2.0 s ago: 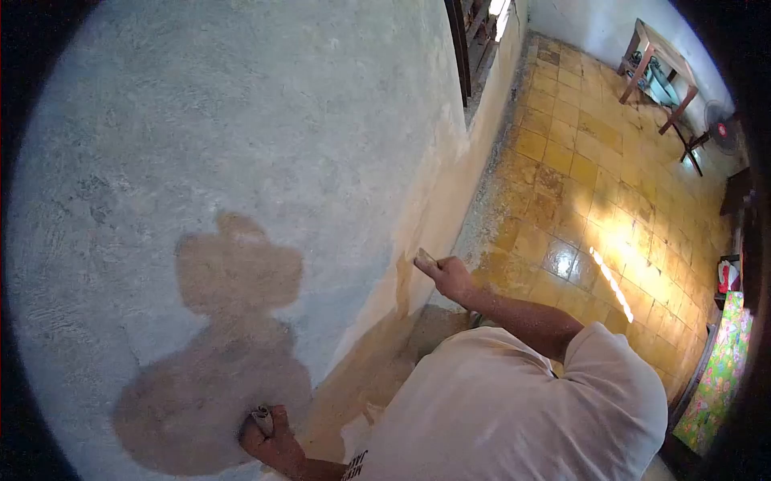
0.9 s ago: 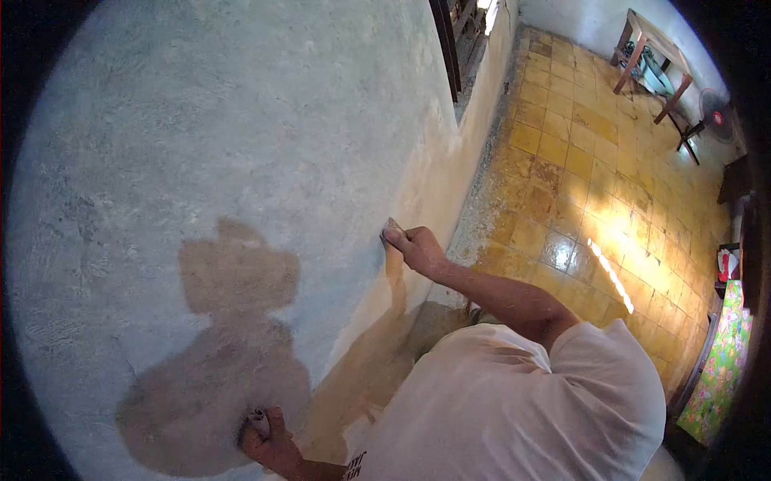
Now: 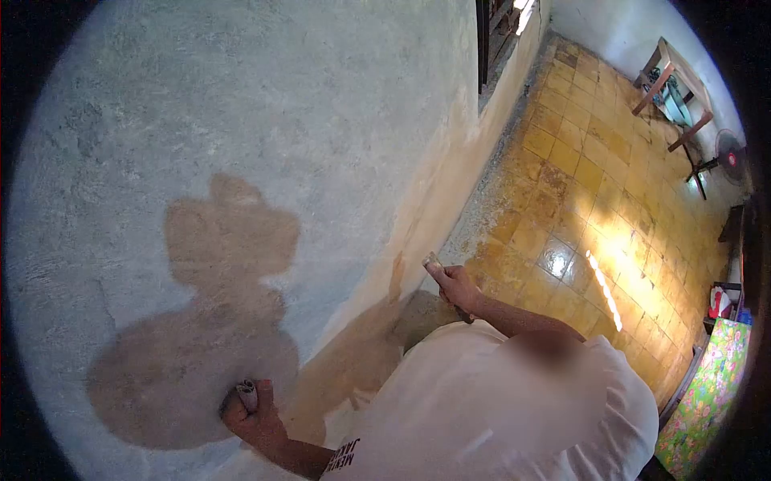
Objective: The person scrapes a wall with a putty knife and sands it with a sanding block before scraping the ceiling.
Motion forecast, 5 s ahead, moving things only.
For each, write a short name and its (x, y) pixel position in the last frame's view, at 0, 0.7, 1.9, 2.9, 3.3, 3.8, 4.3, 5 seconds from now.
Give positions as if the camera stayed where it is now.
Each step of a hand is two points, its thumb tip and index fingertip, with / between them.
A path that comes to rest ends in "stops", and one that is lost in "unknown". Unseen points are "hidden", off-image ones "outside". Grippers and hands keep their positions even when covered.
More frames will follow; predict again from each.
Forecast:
metal putty knife with dark handle: (438, 273) (411, 231) (418, 275) (404, 259) (420, 267) (399, 259) (401, 255) (421, 263)
right hand: (429, 265)/(443, 290) (401, 222)/(417, 252) (413, 277)/(421, 291) (400, 263)/(412, 272) (413, 268)/(419, 271) (394, 261)/(401, 268) (397, 257)/(405, 264) (412, 265)/(421, 271)

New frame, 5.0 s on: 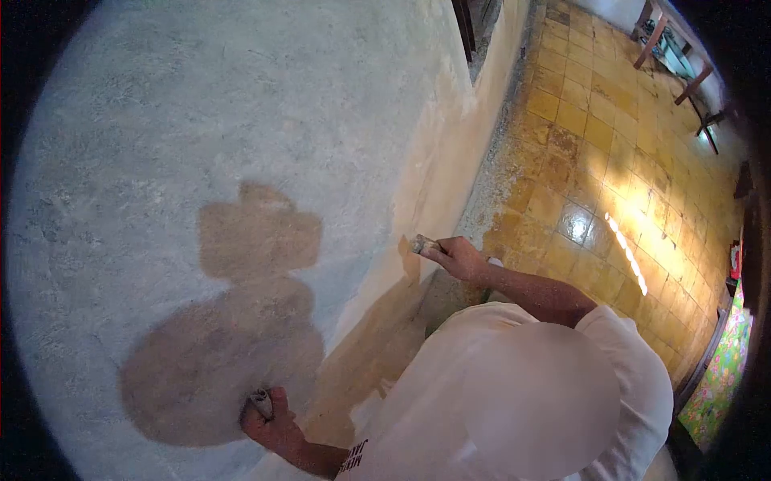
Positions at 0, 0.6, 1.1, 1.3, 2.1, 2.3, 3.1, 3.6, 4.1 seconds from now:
metal putty knife with dark handle: (430, 248) (399, 248) (398, 246) (424, 249) (408, 243) (437, 250) (419, 241) (425, 246) (433, 245)
left hand: (273, 387)/(265, 390) (277, 385)/(276, 403) (272, 384)/(266, 388) (274, 390)/(266, 393) (270, 387)/(264, 391) (275, 386)/(267, 390) (272, 383)/(266, 387) (274, 382)/(271, 398) (273, 386)/(274, 404)
right hand: (421, 252)/(431, 256) (390, 253)/(404, 254) (391, 253)/(406, 257) (417, 254)/(431, 258) (401, 245)/(417, 250) (422, 253)/(437, 257) (411, 247)/(425, 251) (416, 250)/(428, 253) (422, 247)/(439, 253)

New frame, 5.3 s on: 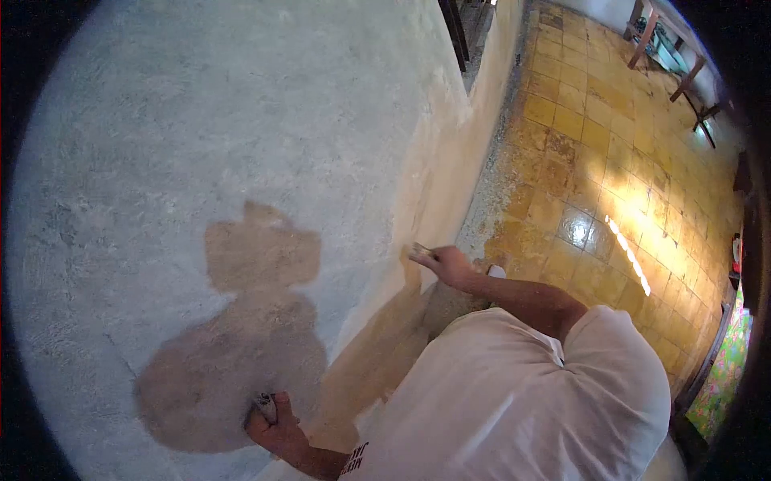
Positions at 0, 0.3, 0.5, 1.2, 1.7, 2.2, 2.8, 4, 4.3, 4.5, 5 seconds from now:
metal putty knife with dark handle: (426, 255) (432, 255) (411, 249) (424, 255) (436, 258) (441, 262) (397, 248) (494, 351) (533, 347) (575, 294) (590, 259)
rolled piece of sandpaper: (266, 408) (266, 407) (265, 406) (266, 404) (265, 402) (266, 403) (268, 396) (509, 379) (539, 342) (587, 302) (623, 243)
left hand: (277, 390)/(276, 402) (277, 388)/(274, 400) (277, 391)/(275, 400) (280, 388)/(277, 397) (277, 387)/(273, 398) (277, 390)/(270, 393) (280, 385)/(273, 388) (502, 372)/(510, 368) (533, 335)/(541, 331) (575, 291)/(582, 286) (580, 250)/(588, 242)
right hand: (416, 259)/(432, 265) (421, 259)/(435, 264) (400, 252)/(417, 260) (413, 260)/(428, 267) (423, 260)/(442, 270) (424, 262)/(446, 272) (393, 251)/(415, 261) (511, 362)/(504, 348) (550, 361)/(543, 351) (596, 313)/(586, 308) (623, 245)/(616, 243)

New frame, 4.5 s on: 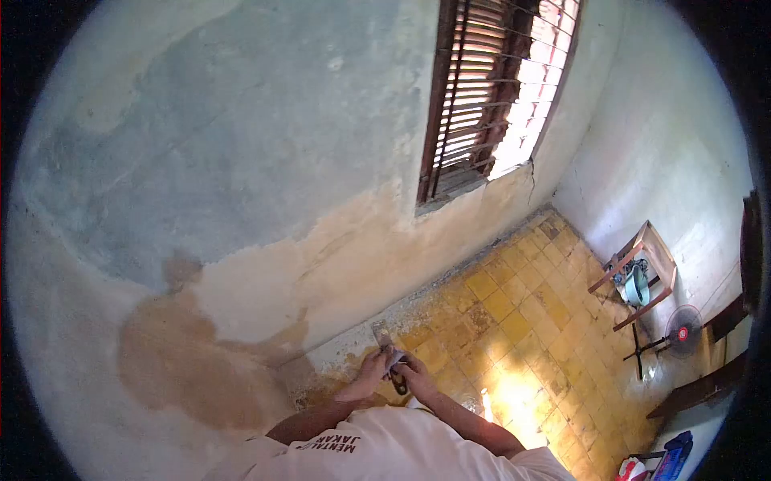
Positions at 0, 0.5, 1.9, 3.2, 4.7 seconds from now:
metal putty knife with dark handle: (387, 346) (415, 337) (325, 238) (321, 235) (320, 249)
rolled piece of sandpaper: (394, 360) (444, 334) (368, 125) stops
left hand: (389, 347)/(398, 353) (408, 323)/(419, 326) (325, 235)/(330, 244) (323, 234)/(326, 246) (321, 248)/(326, 258)
right hand: (395, 366)/(390, 361) (443, 334)/(439, 332) (354, 133)/(364, 137) (355, 120)/(366, 133) (356, 120)/(367, 133)

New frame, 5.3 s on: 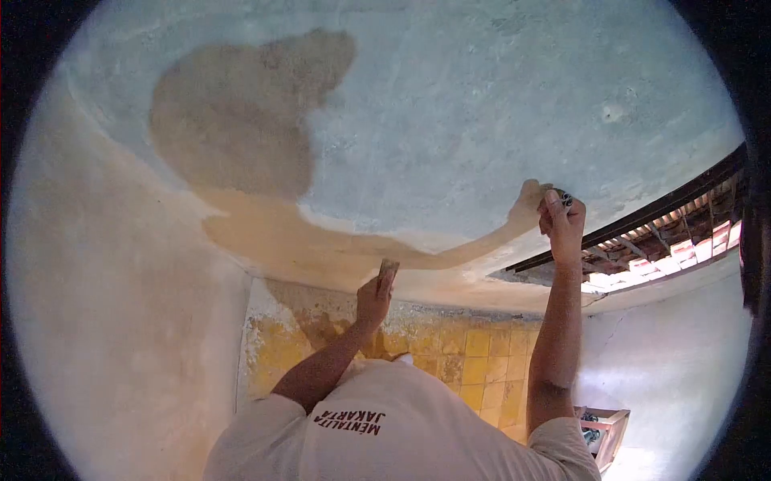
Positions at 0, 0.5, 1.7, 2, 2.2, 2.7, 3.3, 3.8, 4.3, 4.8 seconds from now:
metal putty knife with dark handle: (385, 278) (389, 282) (428, 383) (433, 401) (434, 400) (397, 369) (382, 306) (378, 288) (394, 258) (392, 265)
rolled piece of sandpaper: (563, 200) (544, 218) (452, 377) (439, 379) (423, 367) (407, 351) (243, 183) (253, 177) stops
left hand: (391, 269)/(391, 282) (392, 274)/(391, 289) (437, 381)/(436, 378) (439, 390)/(432, 396) (424, 385)/(421, 378) (414, 359)/(412, 351) (242, 177)/(244, 188) (257, 173)/(250, 176) (257, 178)/(259, 177) (263, 176)/(264, 174)
right hand: (553, 186)/(547, 209) (534, 210)/(528, 230) (453, 380)/(449, 379) (451, 397)/(441, 394) (430, 415)/(427, 410) (389, 374)/(392, 366) (380, 309)/(374, 310) (379, 284)/(368, 290) (391, 256)/(377, 267) (391, 262)/(377, 275)

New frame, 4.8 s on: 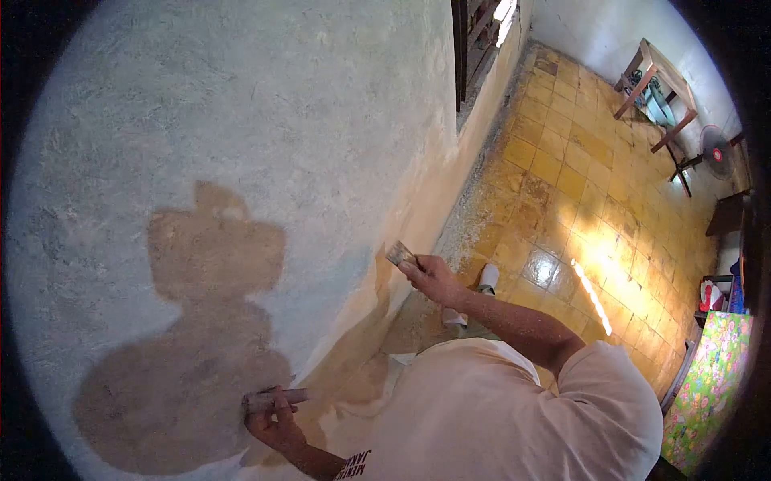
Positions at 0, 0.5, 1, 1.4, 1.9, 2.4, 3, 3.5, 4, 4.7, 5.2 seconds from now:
metal putty knife with dark handle: (408, 262) (419, 269) (418, 269) (419, 269) (417, 268) (399, 249) (400, 252) (406, 254) (415, 260) (399, 250) (396, 246)
right hand: (404, 265)/(413, 280) (412, 270)/(420, 284) (411, 272)/(424, 285) (413, 273)/(427, 285) (406, 268)/(421, 281) (395, 255)/(411, 269) (396, 253)/(412, 270) (400, 258)/(415, 273) (409, 263)/(424, 278) (393, 251)/(409, 268) (390, 247)/(405, 264)

